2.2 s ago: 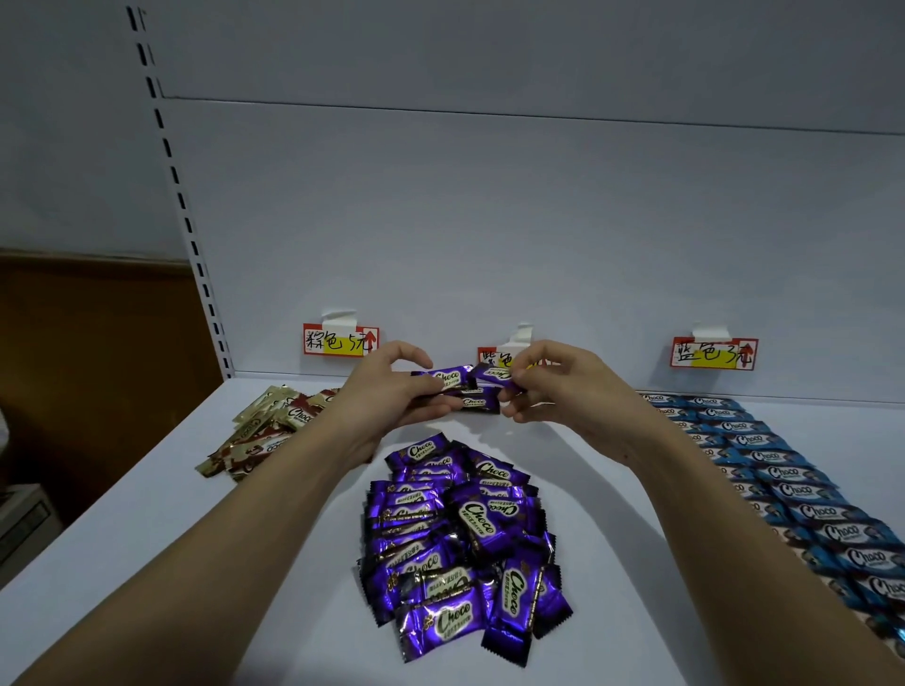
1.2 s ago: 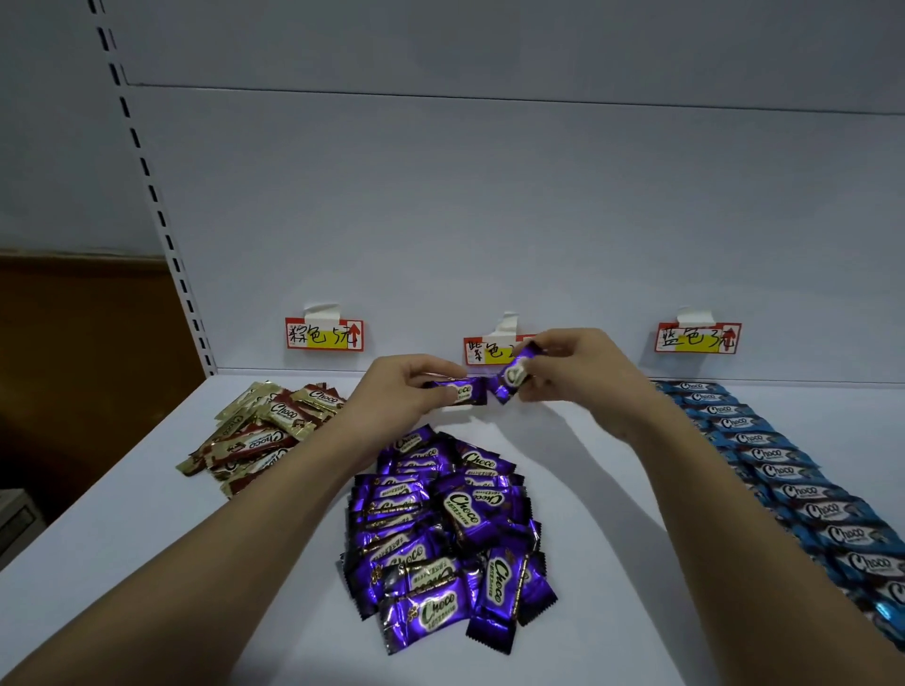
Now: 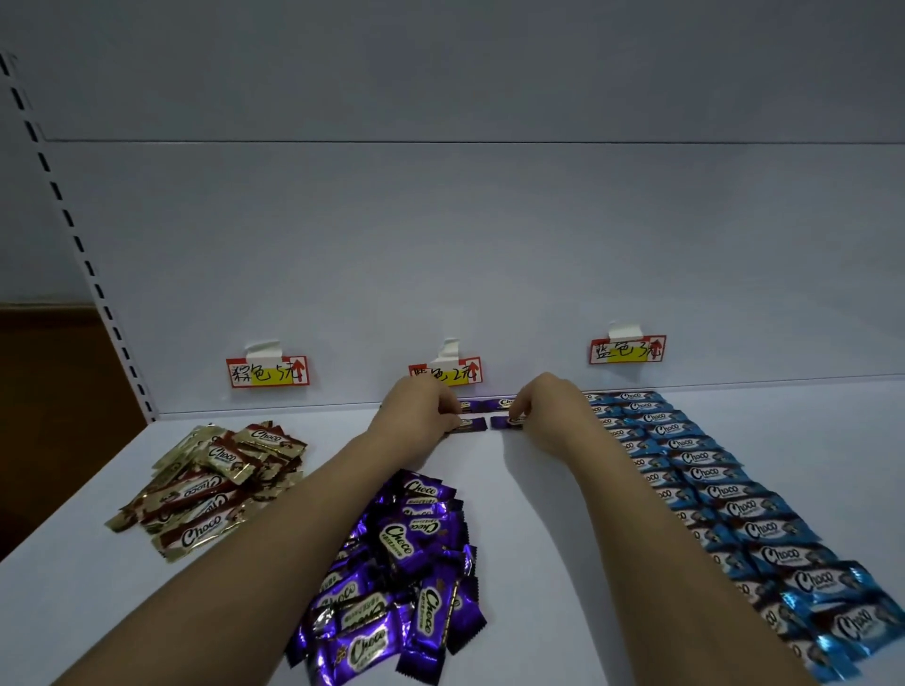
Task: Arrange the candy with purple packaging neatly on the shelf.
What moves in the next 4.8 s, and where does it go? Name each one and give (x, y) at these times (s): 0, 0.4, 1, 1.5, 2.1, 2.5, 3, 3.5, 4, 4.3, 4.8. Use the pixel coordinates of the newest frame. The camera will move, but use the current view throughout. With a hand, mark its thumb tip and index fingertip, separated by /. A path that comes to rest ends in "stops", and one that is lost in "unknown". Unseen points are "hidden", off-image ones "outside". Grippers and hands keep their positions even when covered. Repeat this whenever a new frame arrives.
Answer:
purple Choco candy: (350, 476) (350, 476) (350, 476) (358, 469) (377, 434) (404, 448) (412, 462) (382, 429) (393, 450) (395, 453) (407, 450)
purple Choco candy: hidden hidden hidden (410, 481) (409, 482) (460, 440) (459, 435) (465, 429) (467, 444) (461, 450) (447, 443)
left hand: (458, 414)/(461, 413) (486, 451)/(455, 468) (443, 386)/(453, 378) (366, 468)/(378, 453) (381, 432)/(378, 438) (406, 447)/(405, 453) (407, 459)/(415, 468) (372, 436)/(389, 416) (383, 443)/(397, 435) (390, 439)/(399, 436) (403, 456)/(408, 454)
right hand: (532, 418)/(511, 414) (529, 427)/(511, 426) (513, 402)/(488, 389) (409, 482)/(410, 468) (422, 490)/(417, 467) (471, 446)/(464, 439) (468, 446)/(455, 412) (476, 434)/(465, 418) (478, 432)/(467, 435) (468, 439)/(456, 435) (479, 456)/(455, 456)

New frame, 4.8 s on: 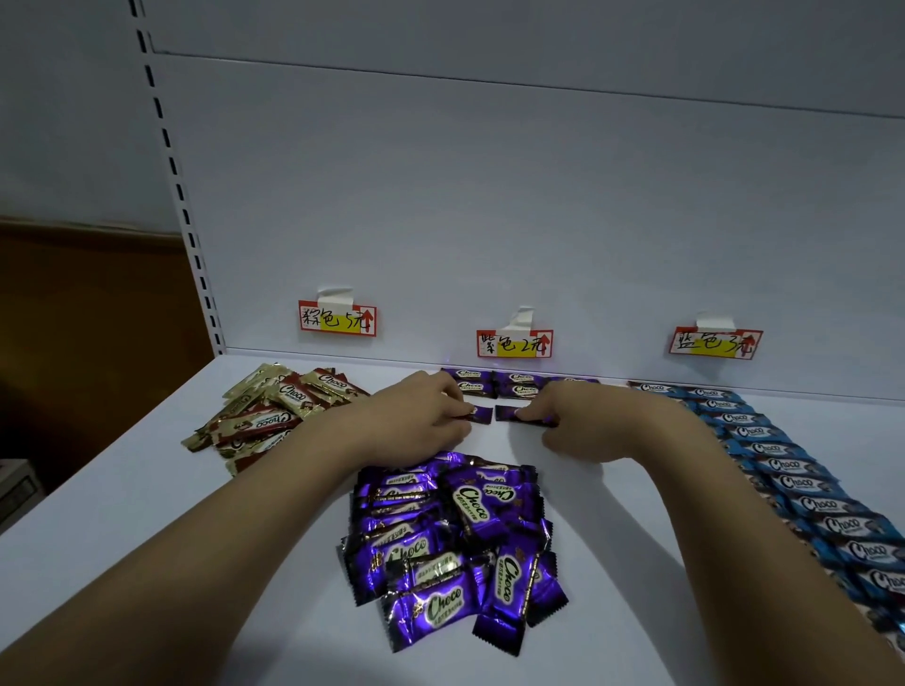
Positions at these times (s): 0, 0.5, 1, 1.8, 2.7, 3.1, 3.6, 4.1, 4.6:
purple Choco candy: hidden hidden (436, 459) (424, 396) (449, 407) (449, 406) (465, 382) (453, 419) (463, 424)
purple Choco candy: hidden hidden (488, 466) (508, 430) (495, 382) (487, 393) (587, 410) stops
left hand: (471, 420)/(472, 419) (476, 409)/(479, 407) (447, 456)/(458, 453) (437, 381)/(445, 374) (471, 374)/(483, 398) (469, 390)/(478, 397) (457, 384)/(467, 370) (444, 413)/(453, 403) (457, 425)/(458, 421)
right hand: (549, 431)/(519, 429) (537, 412)/(510, 406) (494, 465)/(483, 455) (518, 426)/(503, 416) (490, 397)/(491, 378) (479, 397)/(484, 388) (592, 397)/(586, 402) (584, 370)/(574, 372) (535, 461)/(532, 459)

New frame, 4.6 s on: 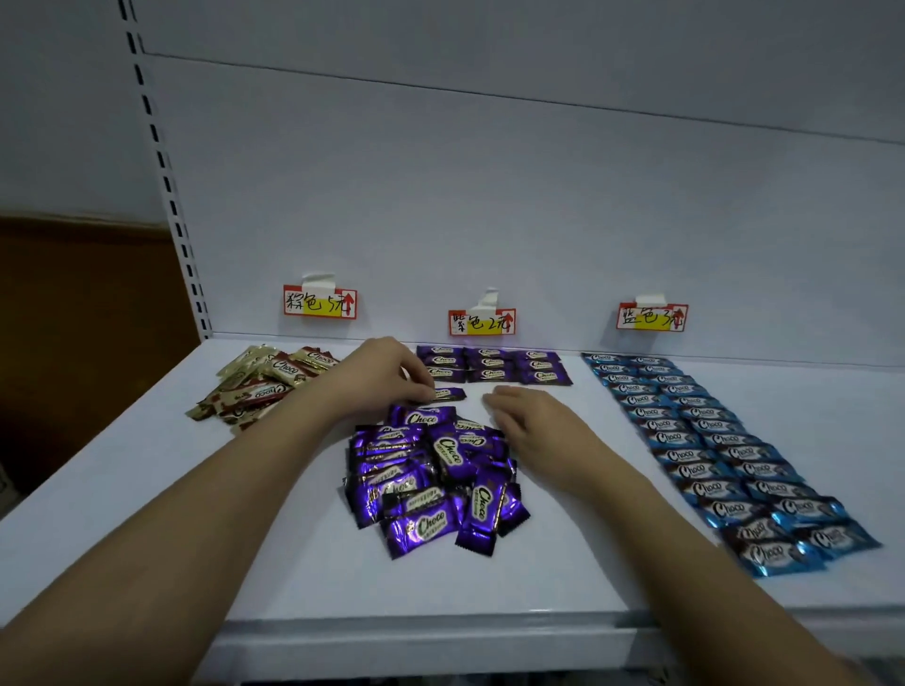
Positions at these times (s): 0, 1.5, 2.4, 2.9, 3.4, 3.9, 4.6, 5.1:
purple Choco candy: (423, 416) (422, 420) (406, 338) (448, 372) (483, 366) (496, 387) stops
purple Choco candy: hidden hidden (439, 382) (546, 323) (554, 335) (558, 358) (549, 386) (547, 391)
left hand: (435, 392)/(436, 389) (412, 420)/(427, 414) (392, 349)/(411, 337) (429, 375)/(443, 367) (463, 368)/(472, 361) (491, 382)/(496, 377) (450, 381)/(449, 369) (461, 416)/(472, 406)
right hand: (503, 419)/(500, 419) (435, 378)/(425, 371) (444, 386)/(435, 380) (548, 325)/(543, 318) (557, 341)/(553, 330) (571, 361)/(556, 352) (556, 372)/(550, 379) (520, 347)/(512, 349)

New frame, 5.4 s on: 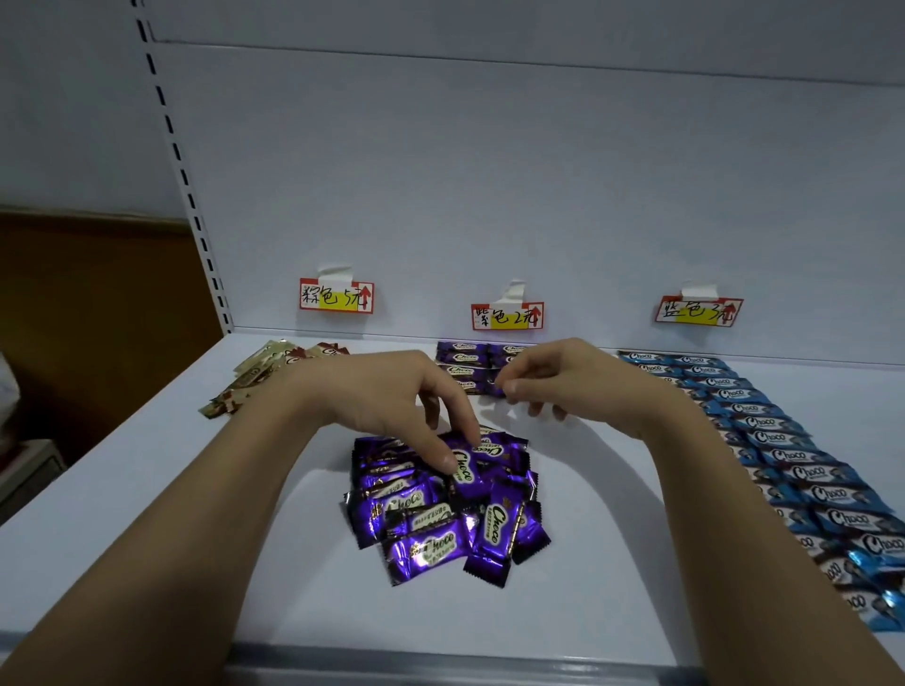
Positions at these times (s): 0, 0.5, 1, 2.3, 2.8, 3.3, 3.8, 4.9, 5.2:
purple Choco candy: (462, 465) (469, 450) (449, 352) (446, 357) (498, 403) (450, 404) stops
purple Choco candy: hidden hidden (487, 449) (503, 350) (542, 349) (529, 403) (516, 403) hidden hidden
pile of purple Choco candies: (445, 502) (445, 502) (445, 502) (445, 502) (445, 502) (445, 502) (445, 502) (430, 478) (384, 476)
left hand: (467, 460)/(485, 439) (466, 454)/(458, 432) (434, 358)/(442, 351) (429, 363)/(440, 355) (481, 402)/(493, 395) (438, 394)/(450, 387) (447, 379)/(458, 376) (530, 496)/(521, 444) (468, 500)/(464, 445)
right hand: (505, 383)/(496, 386) (501, 390)/(490, 393) (467, 444)/(467, 434) (520, 367)/(510, 343) (553, 346)/(545, 346) (534, 390)/(526, 393) (526, 388)/(518, 389) (535, 402)/(546, 412) (536, 409)/(543, 416)

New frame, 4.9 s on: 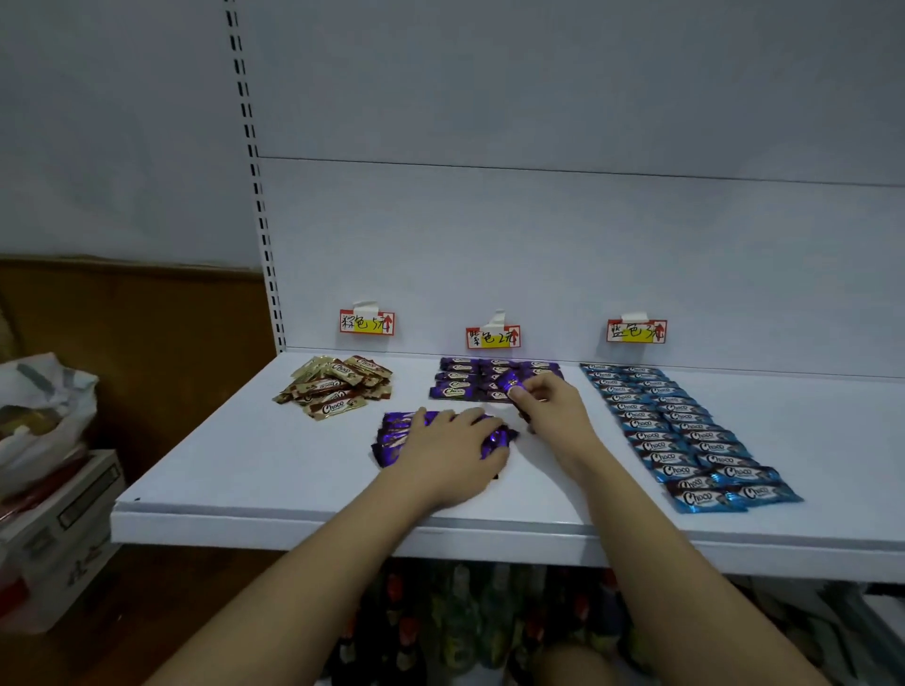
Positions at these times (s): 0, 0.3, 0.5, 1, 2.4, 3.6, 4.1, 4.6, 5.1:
purple Choco candy: (512, 383) (507, 389) (520, 382) (536, 377) (550, 390) (554, 401) stops
purple Choco candy: hidden hidden hidden (487, 412) (450, 349) (459, 402) stops
purple Choco candy: hidden hidden hidden hidden hidden hidden hidden (432, 453) (410, 429)
pile of purple Choco candies: (438, 443) (408, 441) (408, 451) stops
left hand: (506, 445)/(501, 418) (464, 447)/(462, 418) (467, 405)/(477, 395) (488, 421)/(497, 417) (450, 355)/(445, 345) (455, 398)/(457, 396) (458, 383)/(466, 380) (453, 475)/(450, 449) (400, 423)/(411, 408)
right hand: (511, 390)/(518, 395) (511, 393)/(516, 398) (523, 386)/(524, 390) (542, 384)/(538, 364) (553, 378)/(550, 386) (513, 420)/(502, 412) (517, 421)/(504, 416) (514, 421)/(500, 426) (470, 407)/(455, 411)

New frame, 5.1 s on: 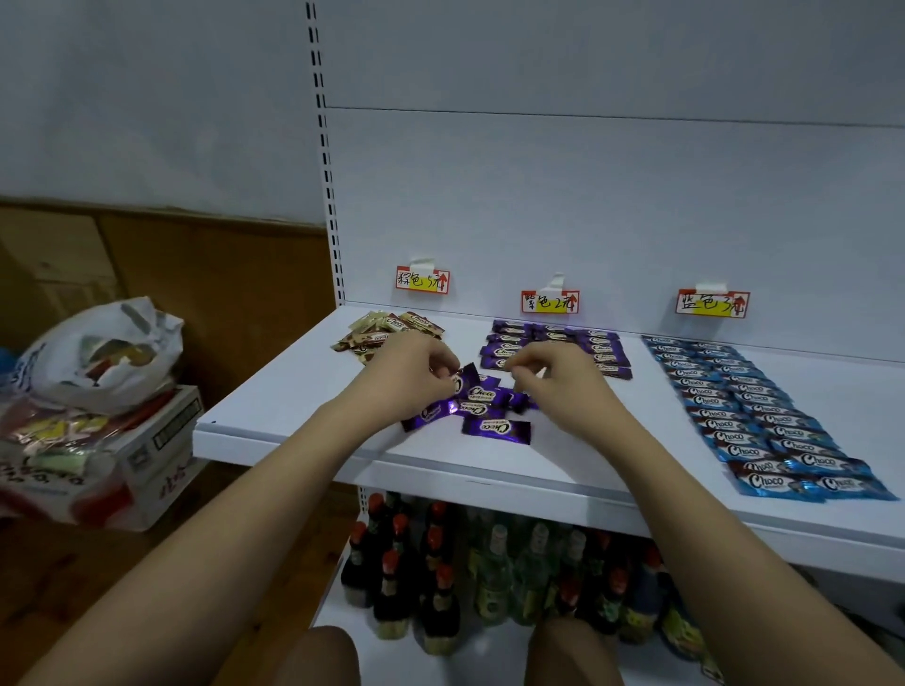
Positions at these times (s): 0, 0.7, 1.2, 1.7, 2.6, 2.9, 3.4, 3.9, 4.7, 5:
purple Choco candy: (458, 382) (435, 356) (469, 344) (509, 349) (554, 371) stops
purple Choco candy: (496, 427) (501, 430) (530, 368) (607, 353) (631, 368) (617, 374) (612, 372) stops
purple Choco candy: hidden hidden hidden hidden hidden hidden (483, 394) (464, 394) (516, 358) (501, 331)
purple Choco candy: hidden hidden hidden hidden hidden (513, 403) (513, 403) (501, 404) (582, 335) (595, 339)
left hand: (449, 375)/(460, 362) (426, 347)/(442, 338) (465, 343)/(473, 341) (502, 354)/(504, 340) (548, 359)/(553, 357) (541, 350)/(545, 351) (489, 379)/(492, 373) (466, 394)/(469, 383) (519, 357)/(514, 356) (496, 329)/(497, 325)
right hand: (519, 365)/(503, 368) (488, 427)/(490, 419) (548, 373)/(551, 368) (607, 353)/(603, 357) (632, 364)/(625, 364) (618, 366)/(611, 367) (565, 365)/(557, 368) (511, 396)/(501, 388) (583, 342)/(584, 334) (588, 332)/(595, 334)

